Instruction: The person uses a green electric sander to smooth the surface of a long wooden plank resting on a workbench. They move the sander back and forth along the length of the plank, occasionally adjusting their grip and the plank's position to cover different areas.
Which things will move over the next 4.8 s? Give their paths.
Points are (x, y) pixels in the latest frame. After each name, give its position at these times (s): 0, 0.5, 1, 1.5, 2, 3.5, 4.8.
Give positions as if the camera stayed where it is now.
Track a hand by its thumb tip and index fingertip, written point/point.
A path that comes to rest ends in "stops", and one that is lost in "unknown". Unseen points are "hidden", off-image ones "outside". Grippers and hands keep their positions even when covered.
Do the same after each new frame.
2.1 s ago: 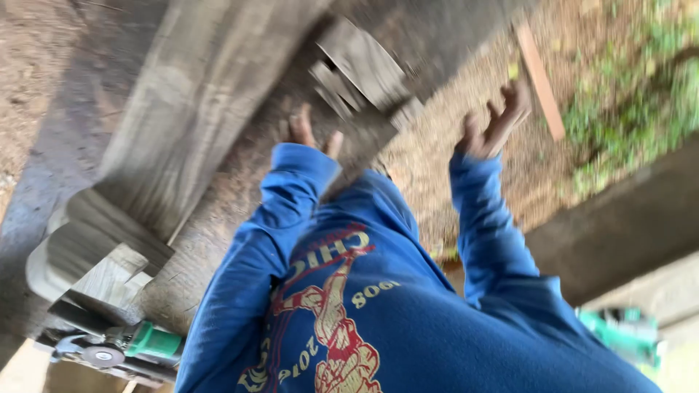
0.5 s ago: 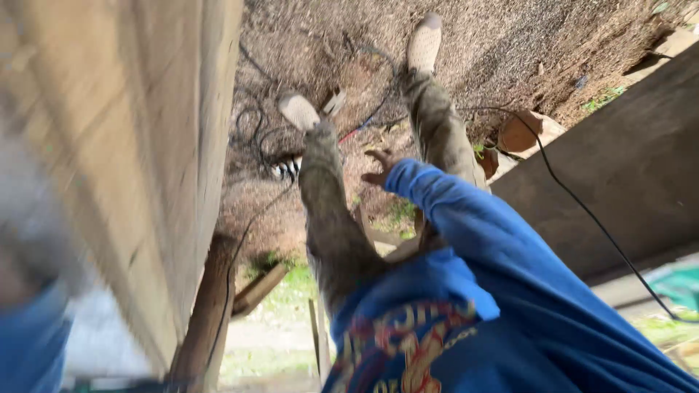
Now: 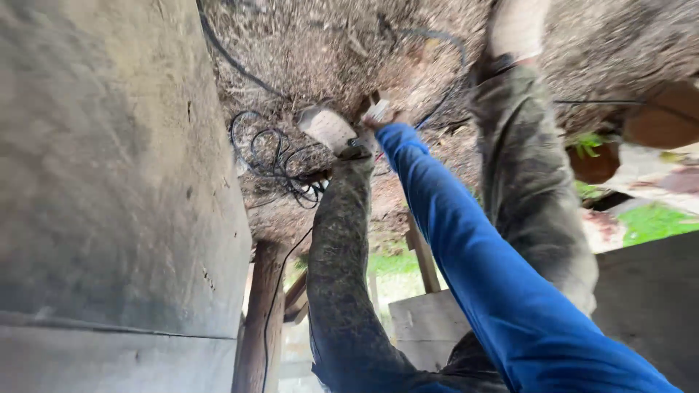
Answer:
small notched wood piece: (377, 110) (370, 200) hidden hidden hidden hidden hidden
right hand: (367, 124)/(405, 118) (399, 154)/(405, 126) unknown

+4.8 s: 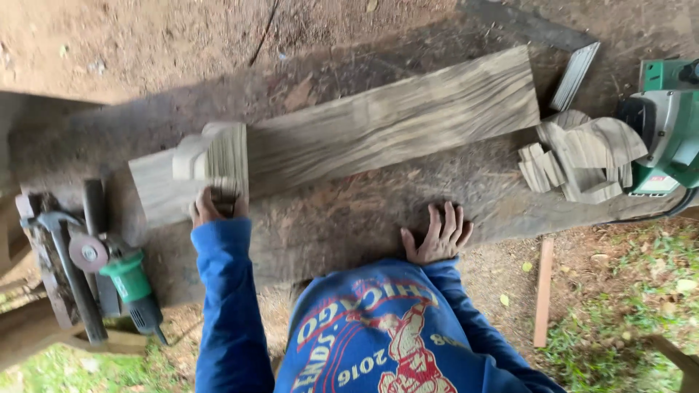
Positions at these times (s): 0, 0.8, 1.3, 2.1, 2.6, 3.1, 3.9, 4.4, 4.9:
long wooden plank: (344, 135) (344, 135) (343, 157) (308, 157) (320, 190) (284, 198) (292, 199) (317, 191) (315, 174)
green electric sander: (126, 279) (126, 279) (126, 279) (126, 279) (126, 279) (126, 279) (110, 319) outside (142, 386)
curved notched wooden block: (214, 162) (433, 231) (569, 214) (535, 211) stops
left hand: (242, 199)/(205, 186) (354, 233)/(348, 194) (270, 173)/(235, 147) (170, 226)/(120, 238) (204, 270)/(176, 276) (163, 264)/(127, 276) (168, 300)/(133, 300) outside/(156, 392) (202, 360)/(196, 350)
right hand: (403, 228)/(433, 205) (430, 241)/(458, 225) (520, 220)/(596, 222) (427, 81)/(482, 49) (435, 98)/(492, 68) (433, 132)/(471, 126) (290, 238)/(293, 188) (424, 146)/(468, 116) (441, 140)/(493, 118)

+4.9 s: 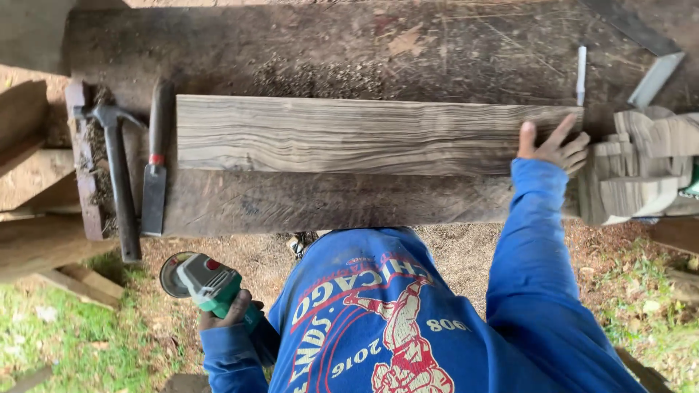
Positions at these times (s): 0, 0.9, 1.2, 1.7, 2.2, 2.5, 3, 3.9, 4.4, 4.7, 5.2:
long wooden plank: (377, 136) (386, 159) stops
green electric sander: (218, 295) (490, 175) (411, 206) (447, 195) (444, 195) (475, 206) (517, 220) (515, 226) (525, 216) (521, 194) (534, 203)
left hand: (243, 294)/(232, 284) (452, 185)/(435, 158) (386, 199)/(377, 191) (400, 169)/(397, 172) (406, 170)/(399, 169) (445, 193)/(431, 178) (479, 229)/(468, 199) (479, 237)/(466, 203) (488, 228)/(475, 195) (489, 203)/(476, 173) (499, 214)/(486, 183)
right hand: (524, 124)/(576, 114) (399, 252)/(404, 217) (412, 284)/(397, 256) (430, 250)/(416, 232) (413, 252)/(404, 233) (490, 207)/(530, 194) (490, 238)/(520, 214) (475, 224)/(464, 228) (485, 226)/(473, 228) stops

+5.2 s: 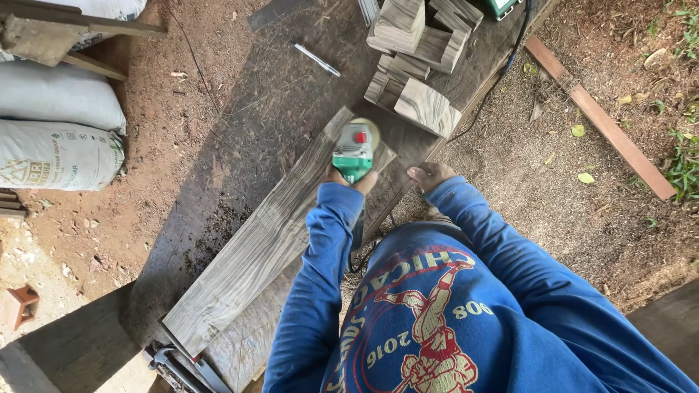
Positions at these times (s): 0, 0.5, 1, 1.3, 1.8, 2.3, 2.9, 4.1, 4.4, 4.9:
green electric sander: (353, 164) (357, 187) (343, 198) (338, 202) (328, 210) (320, 217) (302, 233) (274, 266) (269, 275) (257, 286)
left hand: (374, 175)/(353, 160) (376, 197)/(350, 187) (361, 208)/(338, 204) (356, 212)/(332, 210) (346, 217)/(321, 218) (337, 224)/(316, 226) (318, 236)/(302, 244) (289, 266)/(280, 274) (283, 272)/(277, 281) (271, 282)/(265, 287)
right hand: (410, 169)/(415, 175) (415, 164)/(424, 170) (424, 152)/(428, 154) (428, 148)/(431, 149) (433, 139)/(439, 140) (437, 131)/(442, 134) (434, 130)/(440, 135) (433, 135)/(442, 139) (435, 138)/(446, 142) (438, 134)/(449, 142)

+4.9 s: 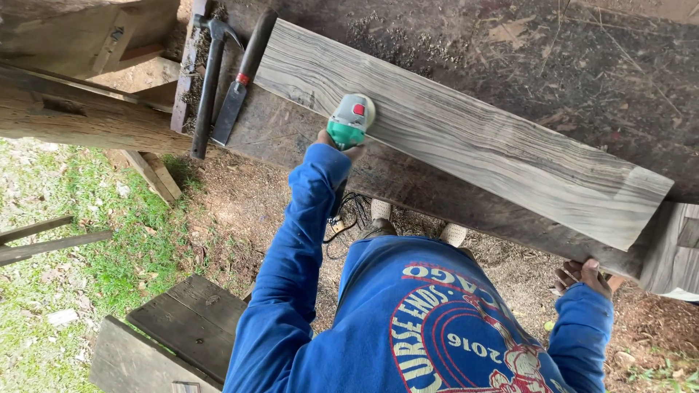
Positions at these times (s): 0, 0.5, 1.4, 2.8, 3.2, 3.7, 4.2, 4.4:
green electric sander: (346, 131) (329, 123) (296, 117) (308, 104) (333, 109) (367, 121) (396, 134) (410, 140)
left hand: (364, 150)/(343, 138) (350, 138)/(328, 128) (317, 131)/(298, 125) (331, 119)/(316, 106) (353, 127)/(337, 111) (386, 142)/(369, 123) (411, 157)/(398, 136) (425, 163)/(412, 141)
right hand: (594, 260)/(576, 265) (598, 263)/(584, 265) (621, 271)/(597, 274) (594, 262)/(570, 267) (587, 255)/(565, 259) (582, 252)/(559, 255) stops

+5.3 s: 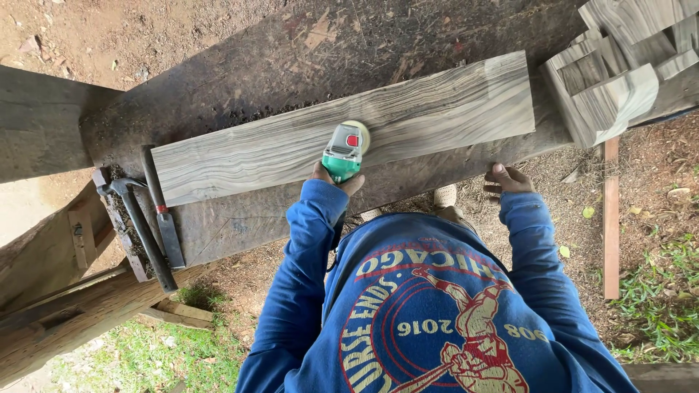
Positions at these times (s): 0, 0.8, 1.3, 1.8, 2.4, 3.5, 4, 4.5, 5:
green electric sander: (342, 163) (379, 152) (395, 144) (430, 133) (457, 114) (408, 118) (379, 117) (355, 125) (323, 132)
left hand: (363, 180)/(335, 167) (398, 171)/(371, 152) (415, 164)/(387, 146) (449, 156)/(419, 135) (475, 137)/(439, 113) (427, 140)/(393, 122) (400, 137)/(369, 124) (377, 142)/(348, 130) (347, 145)/(320, 139)
right hand: (497, 164)/(496, 167) (482, 172)/(483, 175) (469, 175)/(472, 181) (463, 178)/(466, 185) (466, 177)/(466, 182) (477, 175)/(476, 180) (481, 173)/(478, 177) (484, 171)/(481, 176) (485, 172)/(485, 174)

